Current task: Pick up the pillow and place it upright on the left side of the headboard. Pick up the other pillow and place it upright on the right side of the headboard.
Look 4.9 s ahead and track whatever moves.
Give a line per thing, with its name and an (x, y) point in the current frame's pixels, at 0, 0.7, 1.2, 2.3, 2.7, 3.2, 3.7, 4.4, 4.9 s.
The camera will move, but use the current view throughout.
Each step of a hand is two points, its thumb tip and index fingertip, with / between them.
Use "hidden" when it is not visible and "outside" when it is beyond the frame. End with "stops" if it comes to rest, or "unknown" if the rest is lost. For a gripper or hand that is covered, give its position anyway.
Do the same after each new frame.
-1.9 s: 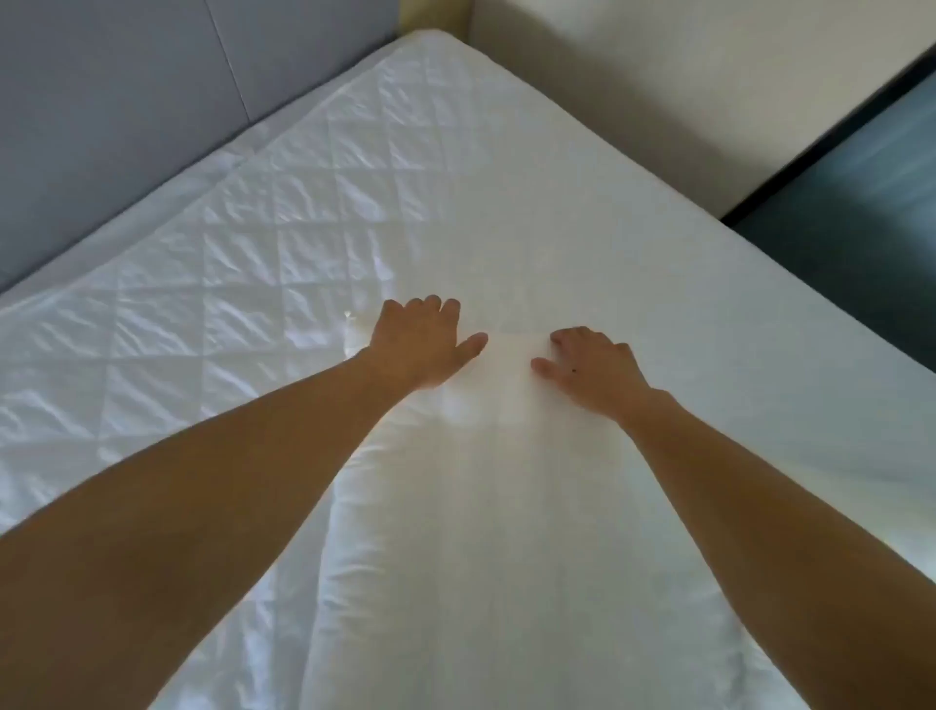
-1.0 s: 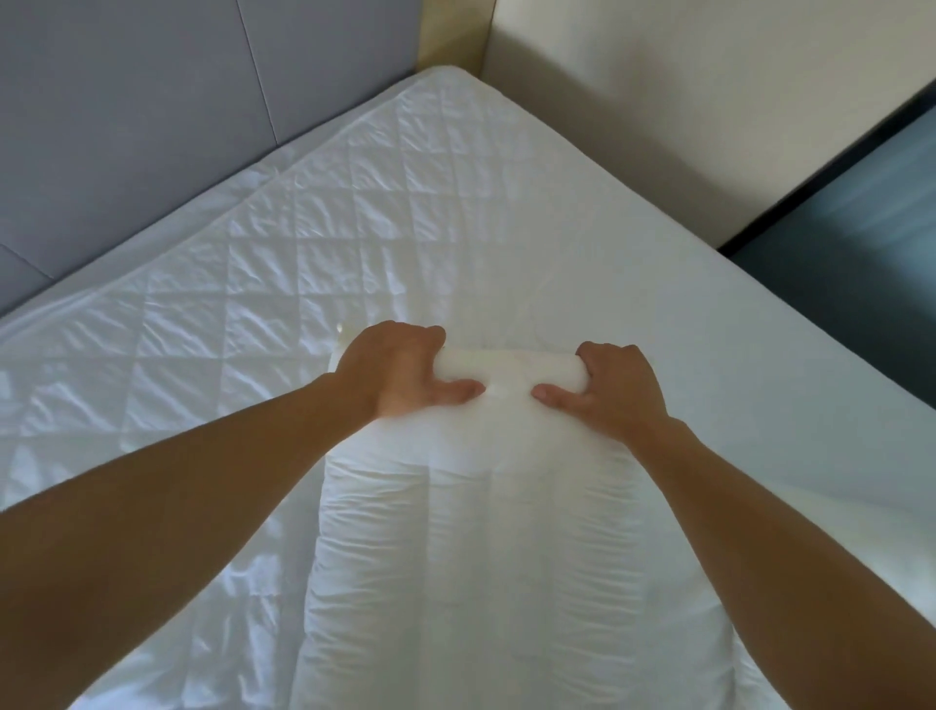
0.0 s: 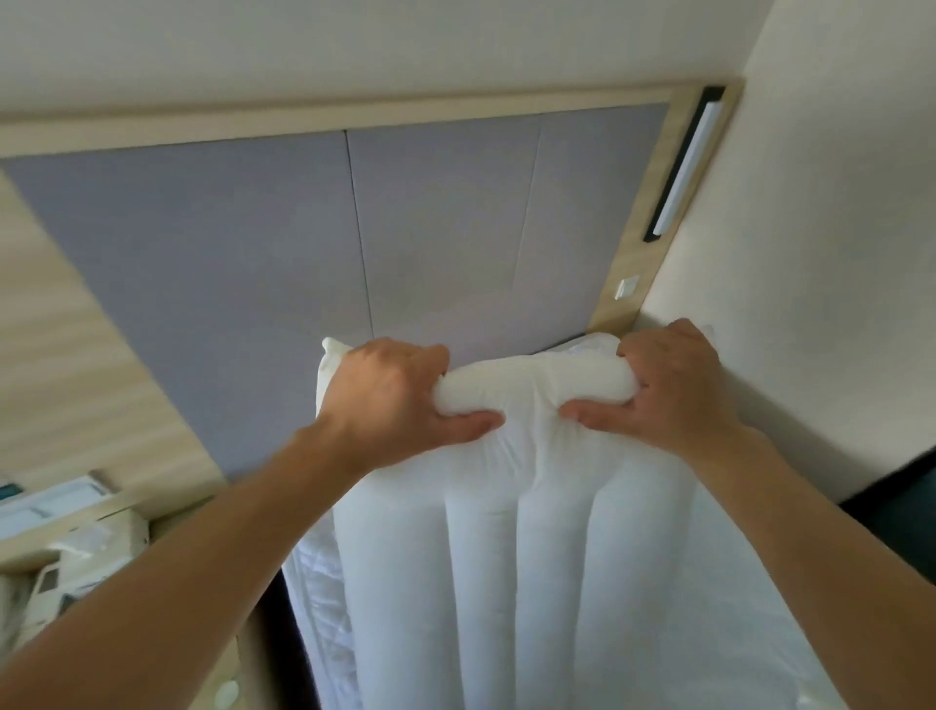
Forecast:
white ribbed pillow: (516, 564) (417, 374) (394, 346) (372, 334) stops
left hand: (491, 417)/(419, 392) (362, 219)/(296, 192) (322, 196)/(276, 196) (412, 249)/(386, 178) (612, 462)/(574, 320) outside outside outside outside
right hand: (567, 398)/(632, 375) (422, 192)/(483, 179) (363, 174)/(408, 164) (459, 255)/(507, 183) (674, 469)/(774, 363) outside unknown

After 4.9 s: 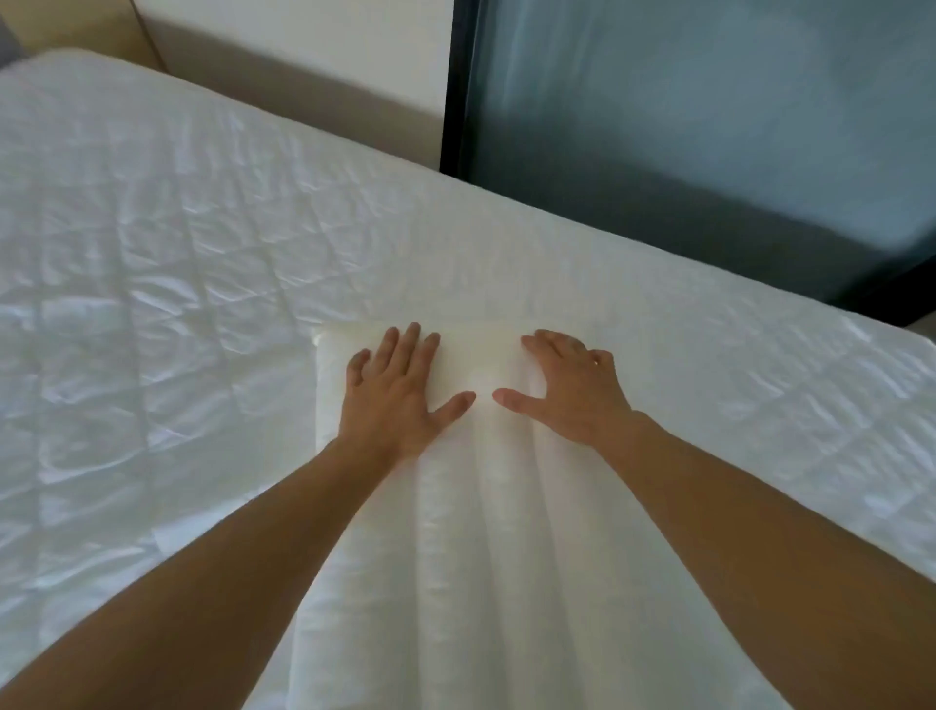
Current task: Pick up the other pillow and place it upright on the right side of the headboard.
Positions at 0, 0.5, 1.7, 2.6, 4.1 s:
white ribbed pillow: (483, 549) (474, 502) hidden hidden hidden
left hand: (468, 390)/(430, 329) (456, 350)/(418, 324) unknown
right hand: (500, 390)/(530, 334) (485, 361)/(512, 317) unknown

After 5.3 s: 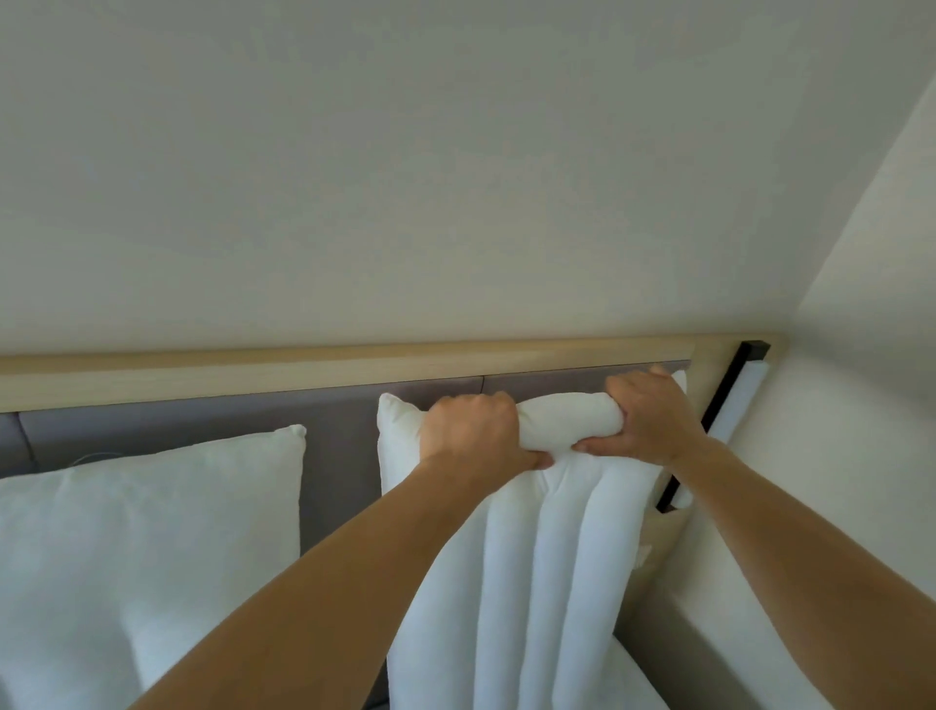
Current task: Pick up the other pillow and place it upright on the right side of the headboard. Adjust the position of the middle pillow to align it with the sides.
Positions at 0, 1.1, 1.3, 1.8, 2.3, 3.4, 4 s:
white ribbed pillow: (110, 644) (110, 644) outside outside outside (211, 655) (211, 655)
white ribbed pillow: (529, 571) (497, 612) (497, 612) (497, 612) (497, 612) (533, 577) (538, 568)
left hand: (549, 451)/(494, 424) (35, 551)/outside outside outside (98, 560)/outside (534, 478)/(491, 411) (518, 478)/(486, 427)
right hand: (576, 440)/(623, 411) (77, 569)/(144, 408) outside/(110, 460) (9, 583)/(170, 505) (151, 527)/(273, 455) (596, 468)/(603, 387) (590, 460)/(618, 419)

